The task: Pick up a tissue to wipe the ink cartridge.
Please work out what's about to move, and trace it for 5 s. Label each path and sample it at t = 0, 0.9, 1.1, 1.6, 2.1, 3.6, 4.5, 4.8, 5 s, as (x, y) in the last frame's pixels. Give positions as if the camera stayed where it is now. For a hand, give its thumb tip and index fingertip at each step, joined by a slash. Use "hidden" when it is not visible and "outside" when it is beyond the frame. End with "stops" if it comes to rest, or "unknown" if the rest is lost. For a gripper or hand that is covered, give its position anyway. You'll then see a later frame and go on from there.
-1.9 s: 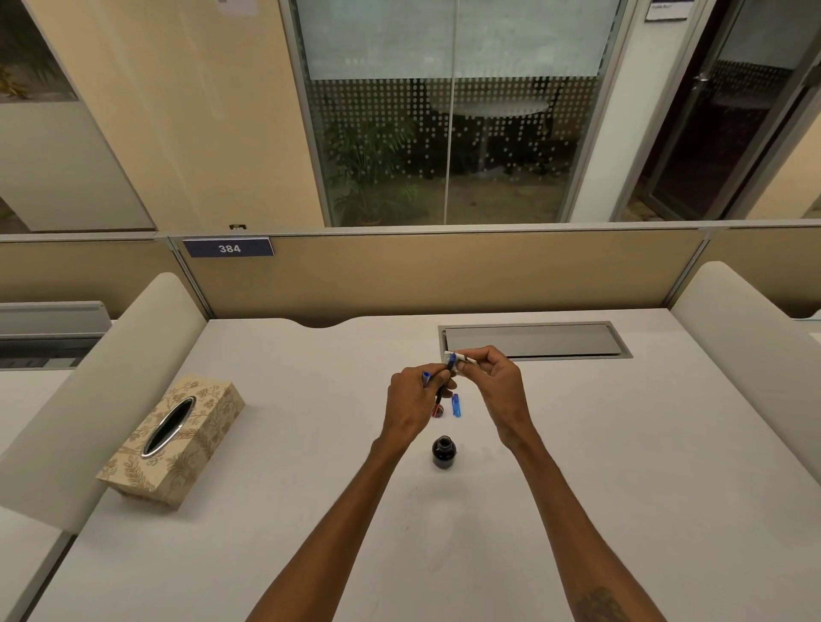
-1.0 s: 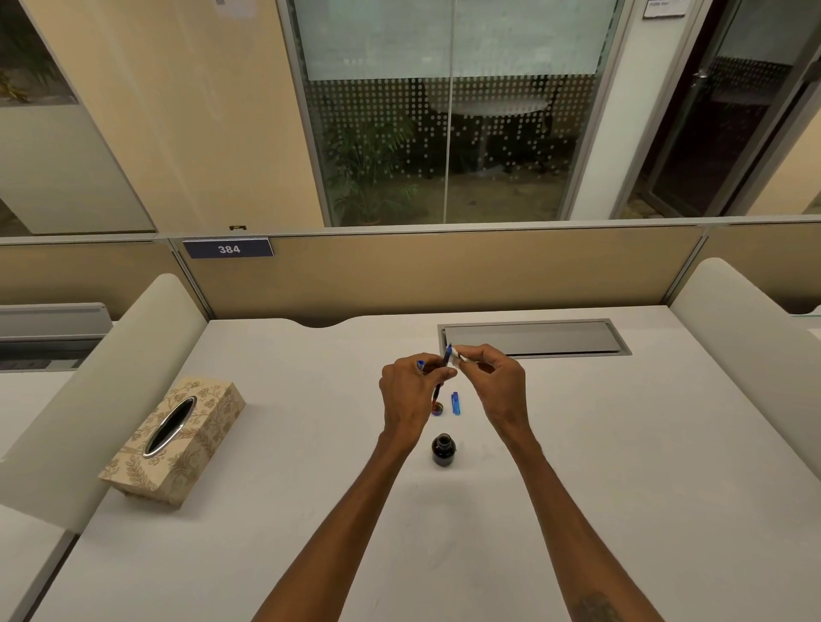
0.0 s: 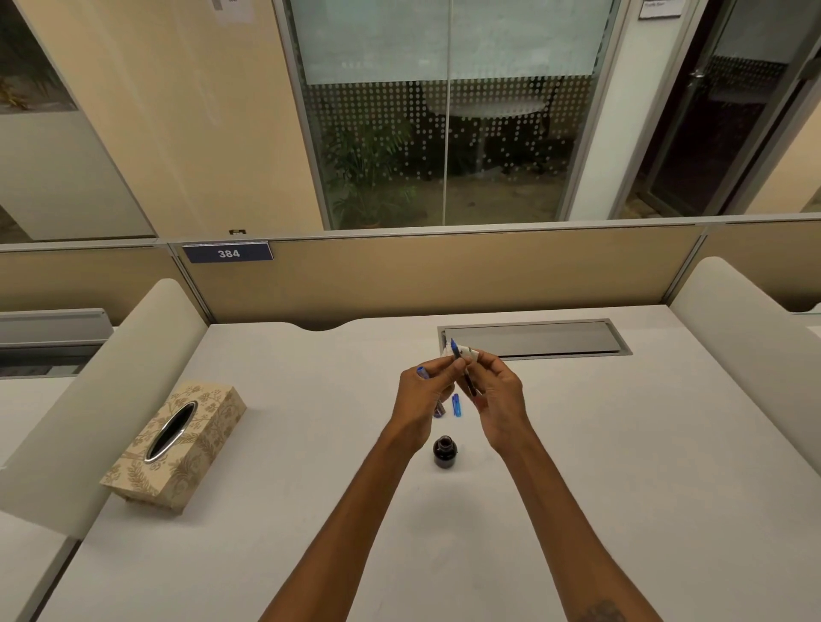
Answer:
blue fountain pen with ink cartridge: (463, 368) (435, 341) (436, 341) (405, 330) (403, 332) (422, 341) (437, 350) stops
silver-blue pen barrel: (422, 373) (411, 371) (410, 370) (441, 364) (448, 357) (448, 354) (463, 362) (454, 356) (451, 356)
crumpled ink-stained white tissue: (470, 357) (440, 336) (439, 335) (407, 326) (408, 330) (424, 341) (435, 345) (438, 343) (428, 344)
left hand: (461, 361)/(461, 356) (429, 337)/(432, 333) (428, 336)/(433, 330) (395, 327)/(402, 323) (398, 333)/(405, 326) (412, 342)/(420, 335) (425, 346)/(433, 340) (427, 345)/(433, 339) (420, 346)/(426, 340)
right hand: (469, 360)/(465, 353) (444, 383)/(437, 381) (424, 380)/(422, 371) (457, 377)/(452, 371) (464, 370)/(460, 364) (464, 363)/(461, 353) (488, 346)/(464, 381) (468, 359)/(466, 363) (468, 363)/(464, 355)

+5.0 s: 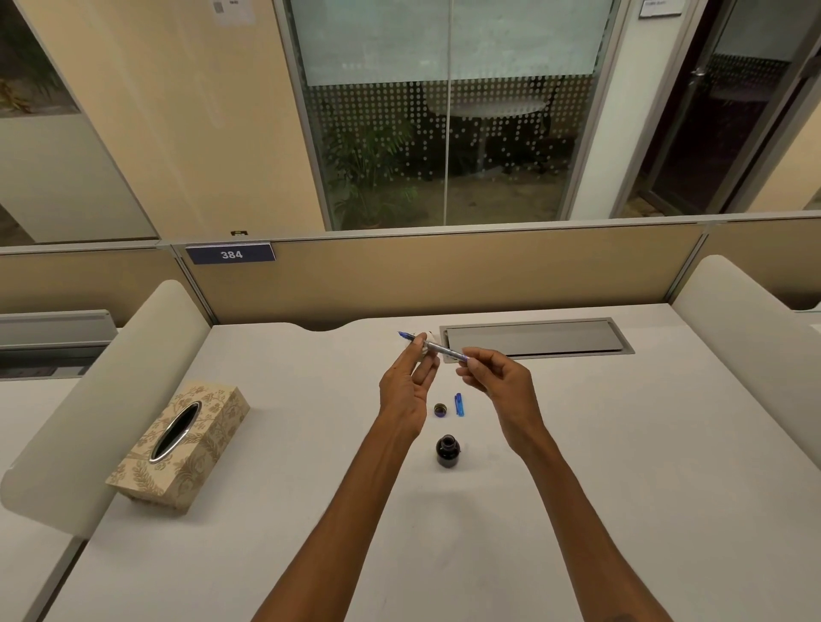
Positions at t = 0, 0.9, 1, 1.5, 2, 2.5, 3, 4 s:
blue fountain pen with ink cartridge: (434, 346) (437, 350) (441, 352) (454, 337) (456, 342) (451, 341) (448, 345) (449, 353)
crumpled ink-stained white tissue: (431, 344) (437, 346) (442, 346) (433, 347) (410, 365) (417, 378) (431, 382) (426, 383)
left hand: (423, 345)/(429, 340) (431, 345)/(436, 343) (434, 347)/(442, 345) (428, 352)/(432, 338) (405, 340)/(414, 350) (417, 334)/(424, 341) (436, 341)/(444, 333) (426, 345)/(438, 336)
right hand: (471, 362)/(466, 354) (457, 358)/(456, 348) (449, 361)/(447, 350) (466, 356)/(463, 349) (469, 359)/(465, 353) (465, 354)/(461, 347) (462, 354)/(457, 346) (455, 361)/(457, 357)

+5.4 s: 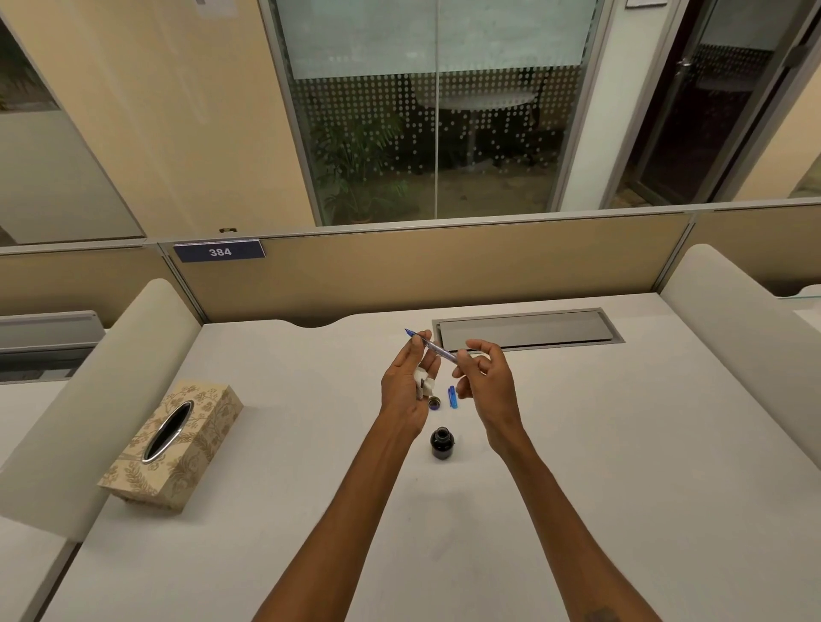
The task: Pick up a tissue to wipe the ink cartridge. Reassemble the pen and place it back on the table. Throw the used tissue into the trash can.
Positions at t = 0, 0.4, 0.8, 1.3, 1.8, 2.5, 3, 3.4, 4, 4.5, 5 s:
blue fountain pen with ink cartridge: (440, 350) (441, 356) (441, 367) (470, 411) (465, 447) (469, 456) (469, 459) stops
crumpled ink-stained white tissue: (423, 382) (423, 385) (430, 396) (414, 424) (402, 441) (411, 446) (430, 431) (443, 426) (445, 432) (378, 488) outside
left hand: (420, 343)/(430, 337) (422, 345)/(432, 340) (431, 357)/(442, 356) (417, 391)/(420, 387) (408, 408)/(412, 400) (417, 410)/(423, 404) (418, 393)/(437, 390) (421, 400)/(453, 399) (437, 432)/(434, 424) (366, 501)/(361, 482) outside
right hand: (462, 351)/(466, 347) (461, 357)/(452, 366) (442, 379)/(445, 374) (471, 424)/(471, 430) (475, 458)/(473, 463) (479, 445)/(484, 449) (433, 443)/(431, 419) (452, 432)/(447, 416) (455, 434)/(447, 425) (381, 495)/(378, 479) outside

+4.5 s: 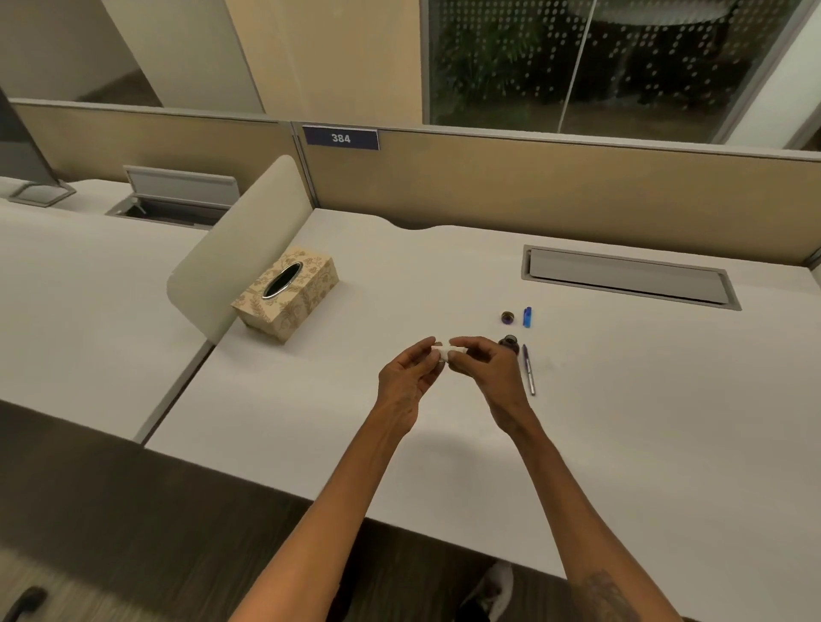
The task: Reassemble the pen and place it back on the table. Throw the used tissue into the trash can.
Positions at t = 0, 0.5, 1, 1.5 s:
crumpled ink-stained white tissue: (446, 351) (335, 448) (292, 574) (224, 611)
left hand: (434, 358)/(432, 345) (300, 449)/(309, 442) (197, 608)/(210, 592) outside
right hand: (448, 355)/(448, 343) (342, 449)/(339, 439) (297, 570)/(297, 561) (222, 613)/(230, 581)

